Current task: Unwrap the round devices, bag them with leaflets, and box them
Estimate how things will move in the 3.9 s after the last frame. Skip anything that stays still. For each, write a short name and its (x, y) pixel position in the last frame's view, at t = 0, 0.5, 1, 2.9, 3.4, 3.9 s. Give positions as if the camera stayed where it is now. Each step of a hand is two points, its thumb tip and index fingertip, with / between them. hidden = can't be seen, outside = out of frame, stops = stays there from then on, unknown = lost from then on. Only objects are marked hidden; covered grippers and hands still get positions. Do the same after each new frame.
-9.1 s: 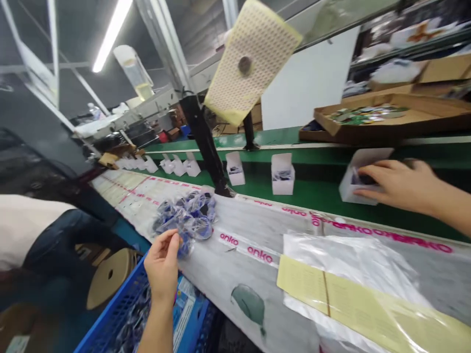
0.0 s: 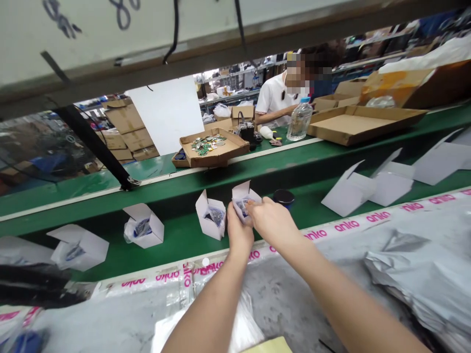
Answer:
round blue and black device: (284, 201) (284, 201) (278, 199) (214, 331) stops
yellow label sheets: (266, 347) (266, 347) (266, 347) (266, 347) outside outside
small white open box: (245, 203) (235, 195) (232, 198) (206, 254) stops
blue device in clear bag: (244, 207) (238, 201) (228, 198) stops
left hand: (252, 217)/(239, 200) (246, 207)/(239, 196) (250, 208)/(219, 189) unknown
right hand: (255, 213)/(250, 216) (243, 215)/(232, 210) (273, 202)/(273, 186) outside/(270, 341) outside outside

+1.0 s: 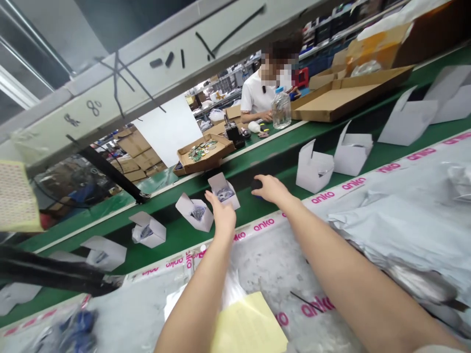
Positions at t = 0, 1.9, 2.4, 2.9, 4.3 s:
round blue and black device: (257, 186) (206, 292) stops
yellow label sheets: (249, 326) (249, 326) (236, 340) (235, 334) (220, 346)
small white open box: (224, 193) (189, 234) stops
right hand: (254, 189)/(254, 176) (234, 329)/(246, 293) (261, 330)/(254, 312) (255, 340)/(246, 314) (251, 348)/(240, 351)

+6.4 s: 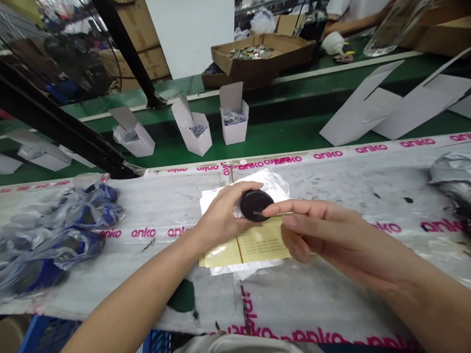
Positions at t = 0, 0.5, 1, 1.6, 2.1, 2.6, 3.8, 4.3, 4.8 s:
left hand: (268, 222)/(263, 189) (267, 223)/(266, 191) (262, 223)/(268, 196) (256, 223)/(270, 198) (258, 224)/(265, 188) (258, 223)/(266, 189) (257, 230)/(276, 193) (261, 217)/(277, 197) (261, 218)/(274, 194)
right hand: (279, 214)/(261, 217) (282, 216)/(256, 213) (284, 221)/(258, 217) (281, 223)/(257, 214) (281, 226)/(257, 215) (281, 229)/(258, 213) (285, 252)/(259, 214) (289, 242)/(260, 211) (287, 241)/(259, 211)

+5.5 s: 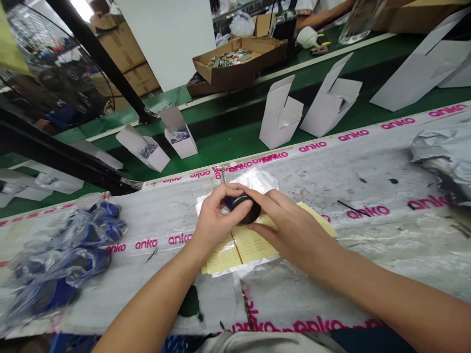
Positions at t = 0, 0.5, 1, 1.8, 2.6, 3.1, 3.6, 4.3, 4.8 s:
round blue and black device: (243, 207) (248, 198) (246, 198) (239, 206) (232, 201) (233, 202) (229, 201) (223, 202) (226, 205)
left hand: (247, 203)/(244, 196) (247, 221)/(238, 180) (250, 218)/(237, 183) (235, 212)/(240, 190) (222, 208)/(236, 188) (229, 209)/(236, 189) (238, 213)/(227, 185) (236, 213)/(218, 188) (241, 216)/(221, 190)
right hand: (255, 215)/(241, 192) (245, 210)/(253, 188) (242, 210)/(252, 189) (248, 214)/(241, 201) (249, 218)/(237, 195) (248, 216)/(239, 194) (245, 211)/(238, 198) (237, 200)/(228, 206) (244, 203)/(229, 207)

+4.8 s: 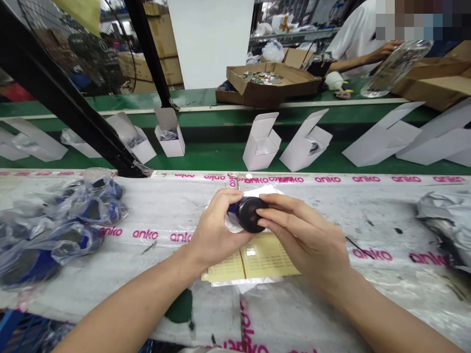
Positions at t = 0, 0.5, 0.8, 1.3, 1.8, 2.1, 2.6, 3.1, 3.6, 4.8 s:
round blue and black device: (249, 214) (251, 214) (250, 214) (251, 215) (250, 215) (253, 217) (253, 214) (254, 215) (255, 217) (258, 219)
left hand: (260, 229)/(247, 198) (260, 227)/(249, 201) (257, 227)/(247, 199) (254, 226)/(248, 202) (254, 226)/(247, 201) (253, 225)/(251, 204) (255, 223)/(251, 202) (252, 221)/(251, 201) (254, 224)/(255, 204) (256, 226)/(256, 206)
right hand: (270, 217)/(256, 217) (267, 214)/(260, 217) (269, 219)/(255, 218) (268, 216)/(261, 219) (265, 216)/(260, 219) (268, 216)/(265, 220) (273, 217)/(272, 223) (271, 215)/(266, 217) (272, 217)/(270, 222) (275, 219)/(275, 227)

